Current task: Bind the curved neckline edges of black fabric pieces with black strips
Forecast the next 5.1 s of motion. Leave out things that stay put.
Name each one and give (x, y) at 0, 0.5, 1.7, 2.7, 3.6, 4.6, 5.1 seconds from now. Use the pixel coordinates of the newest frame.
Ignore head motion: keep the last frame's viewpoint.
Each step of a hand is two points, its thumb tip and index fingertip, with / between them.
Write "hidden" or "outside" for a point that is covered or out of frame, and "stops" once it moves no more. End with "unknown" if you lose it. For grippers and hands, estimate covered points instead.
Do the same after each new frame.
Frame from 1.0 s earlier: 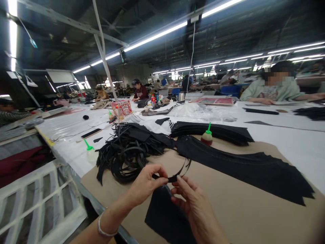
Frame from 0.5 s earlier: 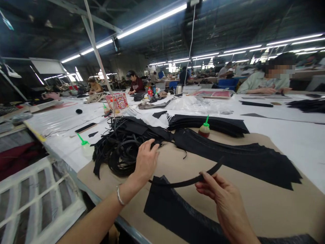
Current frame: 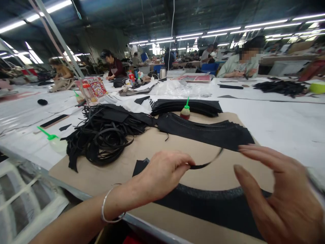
narrow black strip: (196, 167) (204, 201) (200, 196) (197, 193) (191, 191) stops
left hand: (188, 164)/(198, 167) (182, 189)/(184, 196) (185, 188)/(186, 190) (196, 206)/(209, 198) (211, 211)/(218, 206) (213, 207)/(227, 199) (212, 206)/(227, 200)
right hand: (231, 167)/(232, 153) (226, 199)/(227, 211) (215, 194)/(220, 205) (224, 194)/(232, 201) (236, 194)/(245, 196) (246, 196)/(248, 194) (253, 189)/(254, 194)

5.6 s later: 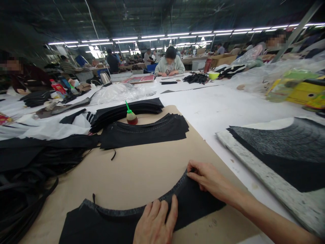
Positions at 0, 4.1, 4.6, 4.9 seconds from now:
narrow black strip: (141, 214) (105, 221) stops
left hand: (166, 212)/(175, 197) (86, 213)/(86, 210) (90, 210)/(86, 208) (91, 210)/(86, 207)

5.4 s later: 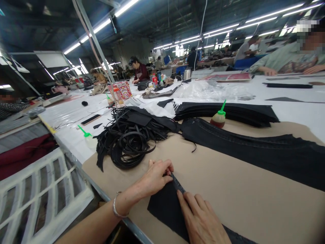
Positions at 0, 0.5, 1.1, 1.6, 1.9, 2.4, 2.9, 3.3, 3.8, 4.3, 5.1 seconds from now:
black curved neckline fabric piece: (185, 224) (185, 224) (185, 224) (181, 228) (179, 226) (174, 220) (170, 216) (169, 218) (165, 219) (160, 217) outside
left hand: (172, 179)/(173, 174) (168, 177)/(173, 173) (167, 183)/(176, 184) (169, 177)/(179, 174) (168, 175)/(172, 179) (163, 169)/(173, 177) (162, 184)/(172, 182) (162, 186)/(172, 182) (162, 188)/(172, 181) (159, 188)/(170, 182) (168, 185)/(176, 182)
right hand: (192, 215)/(179, 192) (191, 216)/(179, 192) (190, 212)/(178, 192) (178, 189)/(178, 178) (180, 187)/(175, 185) (181, 193)/(172, 185) (179, 188)/(169, 184) (180, 192)/(169, 184) (181, 192)/(169, 177) (178, 194)/(168, 175) (185, 200)/(179, 184)

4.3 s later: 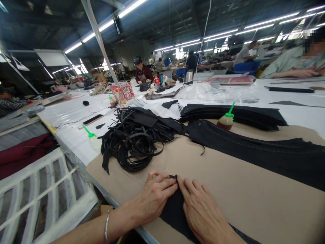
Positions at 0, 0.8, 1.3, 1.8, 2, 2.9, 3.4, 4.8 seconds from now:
black curved neckline fabric piece: (185, 227) outside outside outside outside outside outside outside
left hand: (171, 193)/(183, 186) (181, 189)/(189, 186) (193, 198)/(203, 207) (191, 201)/(208, 209) (192, 203)/(209, 210) (196, 212)/(213, 213) (197, 217)/(216, 217) outside
right hand: (190, 198)/(178, 179) (199, 206)/(192, 188) (212, 213)/(203, 210) (214, 216)/(207, 214) (213, 215)/(208, 215) (224, 228)/(215, 230) (239, 240)/outside outside

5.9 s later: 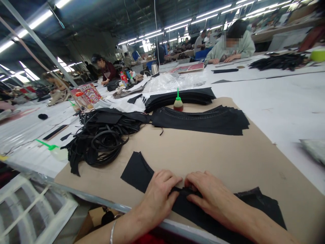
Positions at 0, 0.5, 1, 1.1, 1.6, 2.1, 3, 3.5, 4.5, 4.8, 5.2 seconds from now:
black curved neckline fabric piece: (193, 209) (194, 211) (195, 212) (195, 213) (201, 216) (205, 218) (215, 221) (199, 214) (192, 209) stops
left hand: (174, 190)/(182, 183) (175, 193)/(187, 194) (180, 193)/(193, 197) (183, 194)/(193, 199) (186, 208)/(199, 195) (191, 209)/(204, 199) (210, 206)/(226, 212) (220, 226)/(232, 210) (230, 220)/(247, 214) (228, 219)/(249, 210) (229, 221)/(250, 210)
right hand: (191, 196)/(188, 192) (199, 200)/(194, 196) (201, 199)/(196, 201) (201, 199)/(197, 202) (209, 203)/(207, 210) (220, 208)/(215, 215) (228, 210)/(229, 211) (244, 213)/(240, 218) (250, 214)/(249, 212) (263, 216)/(250, 213) (274, 218)/(261, 216)

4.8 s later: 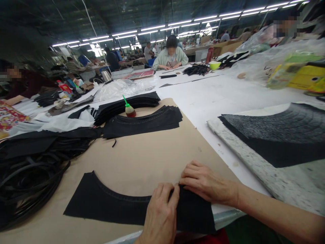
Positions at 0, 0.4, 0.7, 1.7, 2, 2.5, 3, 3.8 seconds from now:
left hand: (169, 201)/(180, 185) (169, 203)/(181, 185) (174, 200)/(186, 186) (178, 195)/(189, 181) (177, 197)/(188, 181) (180, 195)/(190, 179) (186, 194)/(191, 181) (183, 202)/(187, 186)
right hand: (185, 186)/(181, 187) (190, 184)/(187, 186) (190, 184)/(186, 185) (194, 181)/(187, 182) (194, 180)/(188, 180) (198, 179)/(189, 180) (209, 185)/(189, 177) (205, 187)/(190, 174)

